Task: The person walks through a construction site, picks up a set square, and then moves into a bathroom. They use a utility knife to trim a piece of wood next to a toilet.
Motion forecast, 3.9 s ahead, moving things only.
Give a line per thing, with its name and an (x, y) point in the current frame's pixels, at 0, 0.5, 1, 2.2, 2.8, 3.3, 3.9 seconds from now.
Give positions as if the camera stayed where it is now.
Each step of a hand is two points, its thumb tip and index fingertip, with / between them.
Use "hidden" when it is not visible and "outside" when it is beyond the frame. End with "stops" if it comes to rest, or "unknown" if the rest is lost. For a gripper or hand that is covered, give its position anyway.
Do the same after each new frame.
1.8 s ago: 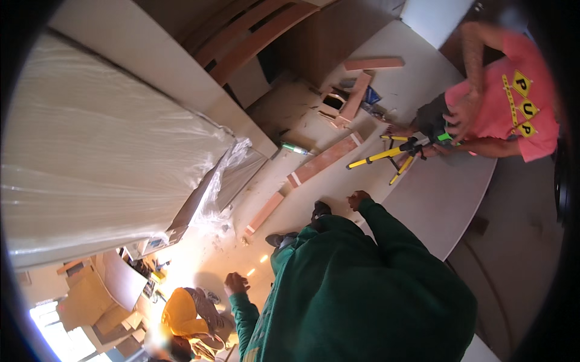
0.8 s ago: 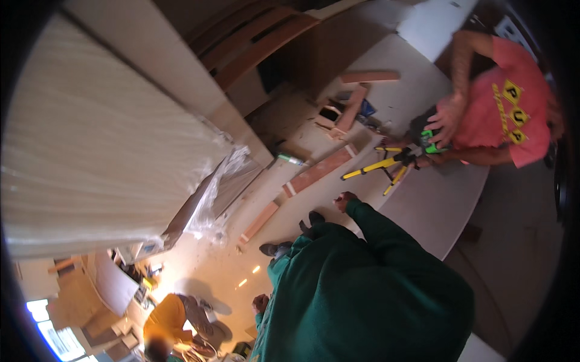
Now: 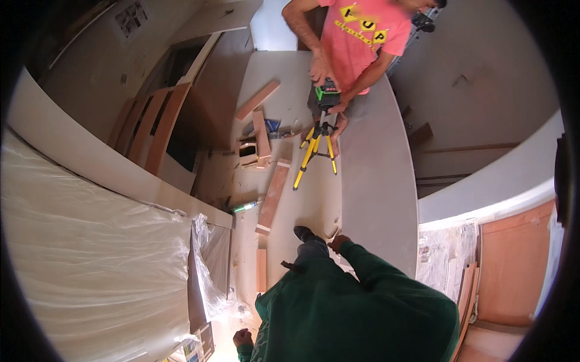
left hand: (248, 333)/(246, 330) (244, 313)/(243, 310) (253, 316)/(253, 317) (260, 323)/(260, 322) (259, 329)/(259, 325) (291, 336)/(290, 334) (323, 308)/(318, 306)
right hand: (326, 244)/(335, 248) (349, 278)/(357, 280) (331, 241)/(338, 243) (339, 249)/(345, 254) (313, 245)/(316, 244) (283, 221)/(287, 222) (265, 223)/(267, 218)

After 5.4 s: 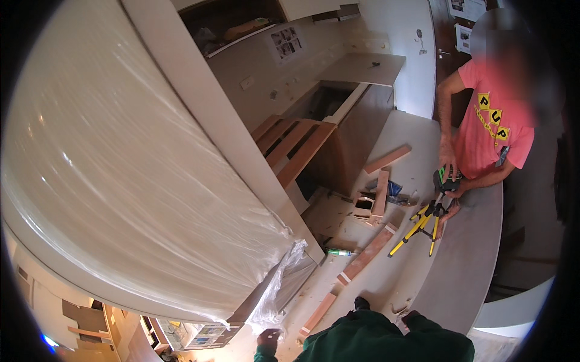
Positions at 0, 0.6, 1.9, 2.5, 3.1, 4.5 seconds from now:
left hand: (279, 333)/(277, 330) (298, 332)/(297, 331) (282, 343)/(284, 344) outside (288, 348)/(287, 356) (292, 355)/(291, 356)
right hand: (396, 314)/(400, 317) (387, 271)/(388, 275) (392, 320)/(398, 324) (369, 275)/(374, 278) (394, 303)/(398, 309) (387, 295)/(391, 301)

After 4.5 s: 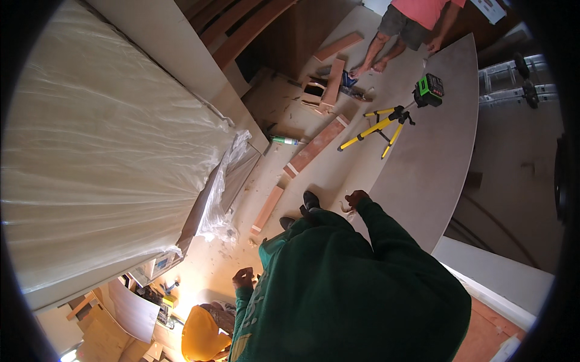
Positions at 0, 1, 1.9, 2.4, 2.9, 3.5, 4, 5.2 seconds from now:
blue triangular set square: (348, 80) (348, 80) (348, 80) (348, 80) (347, 124) (340, 121) (295, 243) (187, 292)
left hand: (252, 268)/(251, 269) (247, 270)/(244, 273) (238, 261)/(234, 260) (264, 218)/(257, 218) (294, 267)/(294, 274) (321, 242)/(318, 246) (269, 274)/(272, 261) outside/(248, 343)
right hand: (347, 198)/(351, 206) (346, 194)/(350, 201) (365, 112)/(366, 120) (361, 110)/(364, 124) (350, 133)/(359, 142) (338, 129)/(341, 133) (301, 226)/(294, 230) (232, 318)/(221, 321)

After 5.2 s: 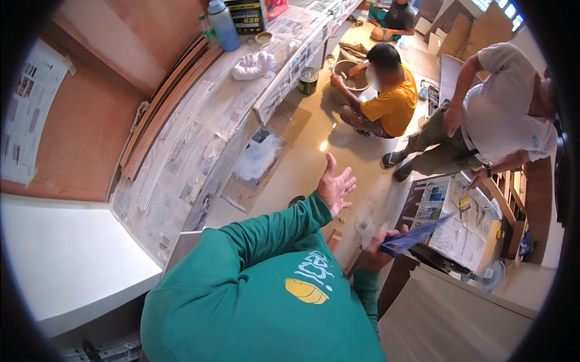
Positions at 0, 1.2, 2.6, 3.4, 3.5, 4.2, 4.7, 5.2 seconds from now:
blue triangular set square: (412, 237) hidden hidden (414, 188) (419, 186) (408, 155) (445, 129) outside
left hand: (325, 156)/(348, 174) (384, 106)/(382, 116) (397, 83)/(400, 87) (363, 28)/(357, 23) (356, 24)/(353, 19) (367, 31)/(371, 34) (376, 43)/(373, 37) (342, 4)/(342, 5)
right hand: (366, 231)/(381, 221) (443, 180)/(444, 187) (386, 186)/(381, 196) (398, 192)/(394, 201) (404, 189)/(399, 198) (395, 164)/(391, 170) (430, 130)/(439, 142) (344, 7)/outside

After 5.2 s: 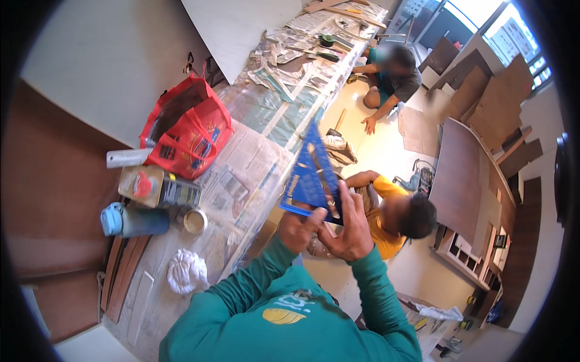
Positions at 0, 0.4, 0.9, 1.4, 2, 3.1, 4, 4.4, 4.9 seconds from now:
blue triangular set square: (311, 181) (266, 119) (272, 120) (259, 106) (280, 108) (280, 108) hidden hidden hidden
long metal file with green and black handle: (316, 53) (316, 53) (310, 59) (345, 26) (446, 356) (451, 312) (479, 307) (493, 325) (457, 326)
left hand: (322, 212)/(325, 200) (267, 133)/(270, 133) (276, 130)/(279, 132) (264, 111)/(257, 114) (397, 295)/(401, 286) (445, 284)/(441, 287) (497, 271)/(494, 271) (503, 279)/(500, 279) (517, 276)/(515, 276)
right hand: (323, 222)/(349, 181) (326, 72)/(336, 58) (329, 66)/(329, 61) (374, 40)/(379, 45) (449, 354)/(448, 341) (442, 321)/(440, 322) (475, 313)/(472, 314) (491, 322)/(488, 322) (458, 324)/(454, 328)

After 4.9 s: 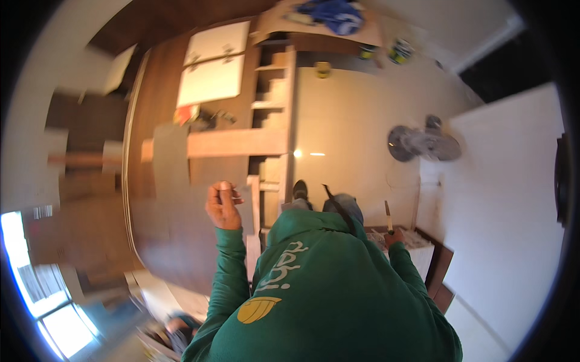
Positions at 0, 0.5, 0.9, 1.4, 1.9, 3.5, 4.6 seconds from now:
long metal file with green and black handle: (389, 220) (418, 152) (451, 65) (485, 72) (514, 89) (549, 144) (545, 153)
left hand: (227, 184)/(232, 185) (403, 37)/(400, 41) (413, 10)/(412, 14) (471, 12)/(470, 13) (504, 50)/(503, 50) (537, 126)/(535, 126) (525, 134)/(525, 137)
right hand: (384, 234)/(391, 233) (414, 163)/(419, 167) (451, 72)/(454, 76) (482, 70)/(484, 76) (511, 86)/(512, 90) (548, 139)/(546, 143) (544, 146)/(543, 149)

